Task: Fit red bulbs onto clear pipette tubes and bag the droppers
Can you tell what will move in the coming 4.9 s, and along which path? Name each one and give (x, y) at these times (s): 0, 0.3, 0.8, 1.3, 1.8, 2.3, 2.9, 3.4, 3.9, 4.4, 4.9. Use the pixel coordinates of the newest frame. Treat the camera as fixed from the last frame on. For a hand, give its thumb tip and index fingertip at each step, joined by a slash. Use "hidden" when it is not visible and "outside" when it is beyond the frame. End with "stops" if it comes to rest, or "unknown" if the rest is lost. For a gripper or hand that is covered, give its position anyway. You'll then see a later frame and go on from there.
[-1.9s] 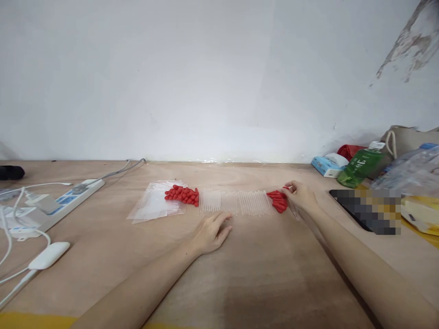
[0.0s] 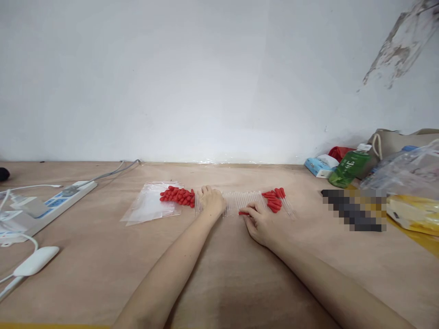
red rubber bulb: (243, 213) (243, 216) (238, 219) (237, 223) (238, 226) (236, 225) (299, 181) (287, 186) (286, 187) (285, 189) (283, 191)
clear pipette tube: hidden (229, 204) (224, 220) (224, 222) (226, 225) (227, 225) (281, 182) (291, 203) stops
red rubber bulb: hidden hidden hidden hidden hidden hidden hidden hidden hidden (274, 208) (246, 205)
left hand: (222, 197)/(216, 196) (224, 207)/(224, 208) (220, 224)/(225, 222) (221, 226)/(226, 228) (220, 228)/(229, 228) (225, 229)/(229, 231) (223, 228)/(225, 215) (225, 228)/(229, 221) (225, 228)/(227, 228) (225, 227)/(227, 227) (224, 205)/(220, 202)
right hand: (246, 215)/(239, 212) (244, 217)/(240, 217) (238, 222)/(237, 223) (238, 225)/(231, 224) (237, 229)/(233, 229) (235, 229)/(230, 228) (289, 178)/(296, 177) (283, 187)/(285, 185) (277, 192)/(280, 194) (273, 206)/(277, 208) (250, 205)/(251, 207)

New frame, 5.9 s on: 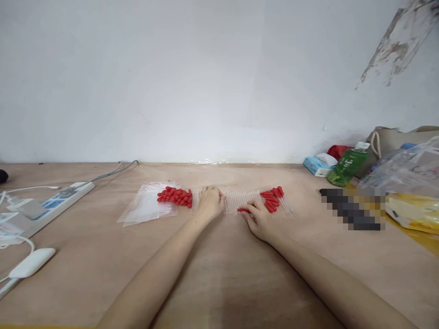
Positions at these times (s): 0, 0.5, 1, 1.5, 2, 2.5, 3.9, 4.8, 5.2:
red rubber bulb: (243, 209) (237, 214) (237, 216) (236, 221) (234, 222) (247, 201) hidden hidden (279, 190)
clear pipette tube: (221, 198) (223, 214) (224, 217) (226, 221) (225, 221) (233, 208) hidden hidden (288, 206)
red rubber bulb: hidden hidden hidden hidden hidden hidden hidden (261, 191) (242, 210)
left hand: (223, 197)/(220, 199) (217, 217)/(221, 214) (217, 220)/(225, 217) (218, 223)/(226, 221) (220, 224)/(227, 222) (224, 221)/(228, 210) (223, 221)/(226, 221) (213, 208)/(211, 209) (214, 198)/(207, 197)
right hand: (245, 212)/(240, 210) (238, 218)/(233, 214) (237, 219)/(231, 216) (236, 222)/(231, 222) (232, 225)/(227, 222) (242, 203)/(241, 195) (272, 191)/(273, 194) (264, 193)/(260, 186) (246, 213)/(240, 208)

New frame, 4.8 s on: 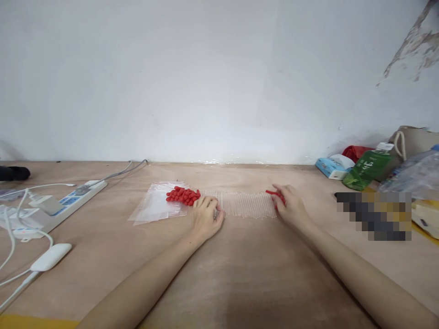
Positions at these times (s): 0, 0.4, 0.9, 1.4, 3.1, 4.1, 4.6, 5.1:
red rubber bulb: (272, 193) (252, 211) (254, 214) (248, 220) (289, 185) (303, 187) hidden hidden
clear pipette tube: hidden hidden (234, 210) (235, 219) (272, 199) (306, 205) (300, 212) (301, 212)
left hand: (222, 209)/(220, 210) (223, 199)/(216, 197) (228, 211)/(228, 212) (227, 223)/(235, 217) (231, 223)/(234, 209) (234, 225)/(236, 225) stops
right hand: (275, 195)/(271, 188) (257, 215)/(250, 210) (254, 218)/(252, 214) (249, 224)/(243, 221) (283, 184)/(282, 184) (294, 188)/(297, 189) (277, 190)/(281, 188) (276, 188)/(280, 188)

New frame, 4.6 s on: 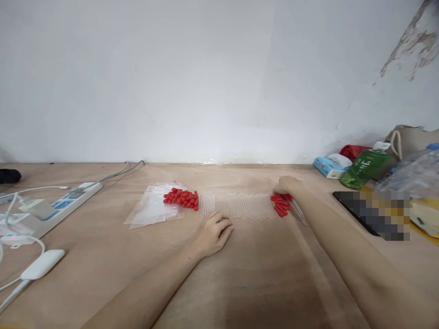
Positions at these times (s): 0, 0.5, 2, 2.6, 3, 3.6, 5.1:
red rubber bulb: hidden hidden (259, 220) (253, 218) (252, 222) (253, 229) (304, 173)
clear pipette tube: hidden hidden hidden (236, 220) (237, 221) (239, 228) (290, 189)
left hand: (231, 227)/(234, 228) (232, 227)/(235, 228) (232, 199)/(226, 200) (218, 223)/(231, 218) (219, 225)/(233, 221) (221, 228)/(235, 225) (220, 215)/(220, 211)
right hand: (276, 191)/(280, 188) (275, 188)/(279, 188) (255, 218)/(257, 220) (252, 220)/(246, 218) (251, 224)/(245, 222) (248, 230)/(245, 229) (299, 172)/(302, 164)

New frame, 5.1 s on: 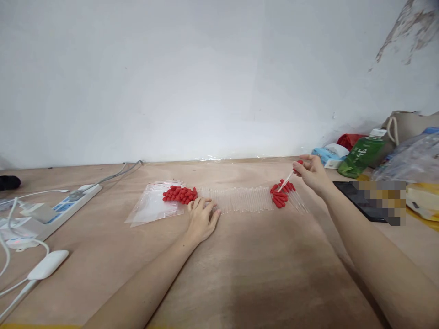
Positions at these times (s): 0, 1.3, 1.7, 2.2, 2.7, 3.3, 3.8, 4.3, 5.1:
red rubber bulb: (299, 164) hidden hidden (290, 185) stops
clear pipette tube: (286, 181) hidden hidden (301, 200) stops
red rubber bulb: hidden (276, 188) (276, 189) (248, 195) (241, 204) (242, 205) (242, 208) (242, 210) (238, 213)
clear pipette tube: hidden hidden hidden hidden (211, 192) (225, 207) (228, 208) (230, 210) (229, 214)
left hand: (219, 210)/(218, 206) (217, 211)/(218, 206) (217, 207)/(215, 203) (210, 196)/(203, 194) (210, 194)/(205, 194) (219, 208)/(219, 210) (214, 213)/(227, 208) (214, 216)/(230, 210) (219, 216)/(231, 211)

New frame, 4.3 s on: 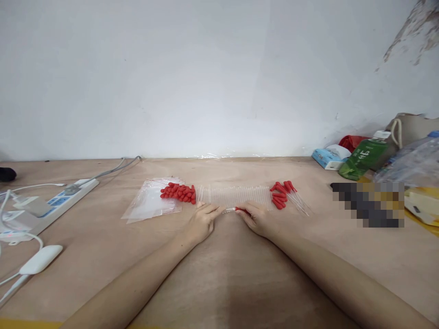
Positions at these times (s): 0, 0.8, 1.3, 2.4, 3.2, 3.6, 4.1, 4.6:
red rubber bulb: (240, 209) (236, 213) (280, 166) hidden (290, 186) stops
clear pipette tube: (228, 209) (227, 213) (271, 184) hidden (301, 202) stops
red rubber bulb: hidden hidden hidden (277, 193) (241, 202) (243, 200) (245, 209) (244, 205)
clear pipette tube: hidden hidden hidden hidden (201, 192) (221, 197) (226, 216) (228, 212)
left hand: (212, 214)/(228, 209) (216, 215)/(229, 210) (223, 210)/(224, 199) (223, 212)/(226, 203) (209, 201)/(205, 203) (212, 202)/(209, 203) (222, 216)/(219, 213) (229, 214)/(227, 210)
right hand: (239, 212)/(234, 211) (235, 215)/(230, 214) (274, 168)/(275, 164) (277, 195)/(280, 199) (242, 205)/(238, 199) (244, 203)/(239, 202) (245, 211)/(243, 211) (244, 208)/(242, 207)

